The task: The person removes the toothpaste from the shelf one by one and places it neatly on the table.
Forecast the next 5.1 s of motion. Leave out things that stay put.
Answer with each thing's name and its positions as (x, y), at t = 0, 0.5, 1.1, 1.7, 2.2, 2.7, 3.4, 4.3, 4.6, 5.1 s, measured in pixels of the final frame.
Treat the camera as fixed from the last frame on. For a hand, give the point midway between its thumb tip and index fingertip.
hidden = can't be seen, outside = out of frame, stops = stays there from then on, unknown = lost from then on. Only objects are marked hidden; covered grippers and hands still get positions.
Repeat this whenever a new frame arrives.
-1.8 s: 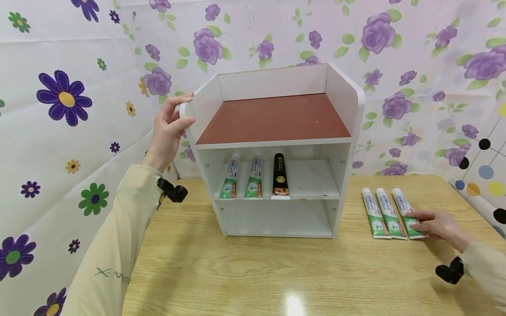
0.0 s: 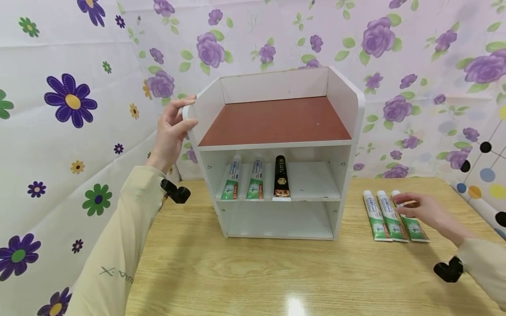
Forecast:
black toothpaste tube: (281, 177) (281, 177) (281, 177) (281, 177) (281, 177) (280, 177) (279, 177) (284, 179) (289, 179) (293, 187)
right hand: (386, 202) (357, 213) (337, 219) (307, 199) (289, 184) (279, 180) (272, 181) (281, 182) (286, 183) (296, 190)

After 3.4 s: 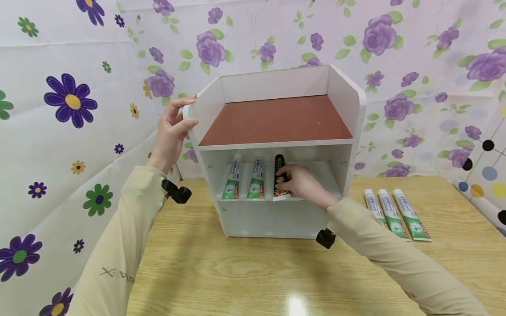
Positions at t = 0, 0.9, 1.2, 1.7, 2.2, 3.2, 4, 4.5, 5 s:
black toothpaste tube: (280, 176) (284, 178) (290, 178) (293, 187) (300, 215) (360, 224) (401, 227) (399, 221) (409, 209)
right hand: (273, 180) (281, 182) (287, 182) (297, 190) (308, 211) (367, 216) (410, 220) (403, 217) (407, 211)

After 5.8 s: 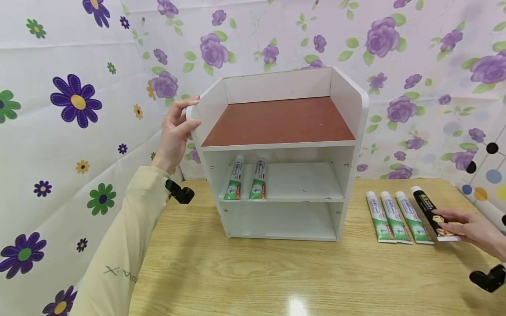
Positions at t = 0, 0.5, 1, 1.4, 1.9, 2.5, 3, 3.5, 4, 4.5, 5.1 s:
black toothpaste tube: (432, 213) (427, 215) (425, 216) stops

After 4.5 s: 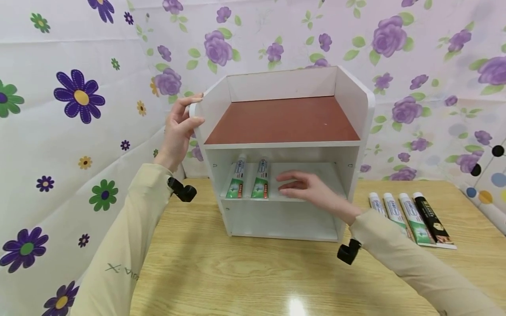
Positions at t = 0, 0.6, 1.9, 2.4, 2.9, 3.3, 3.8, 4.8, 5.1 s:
green and white toothpaste tube: (261, 179) (260, 179) (263, 181) (273, 182) (283, 191) (287, 202) (293, 212) (339, 224) (359, 230)
right hand: (276, 184) (259, 180) (254, 184) (267, 185) (283, 196) (293, 206) (301, 216) (347, 224) (367, 227)

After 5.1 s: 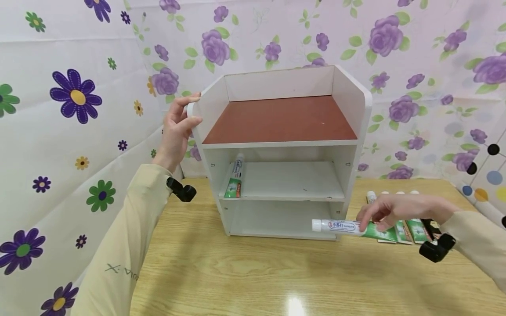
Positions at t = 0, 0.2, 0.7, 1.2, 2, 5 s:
green and white toothpaste tube: (356, 228) (366, 231) (394, 232) (415, 225) (420, 201) hidden
right hand: (364, 225) (375, 227) (401, 227) (418, 221) (417, 202) unknown

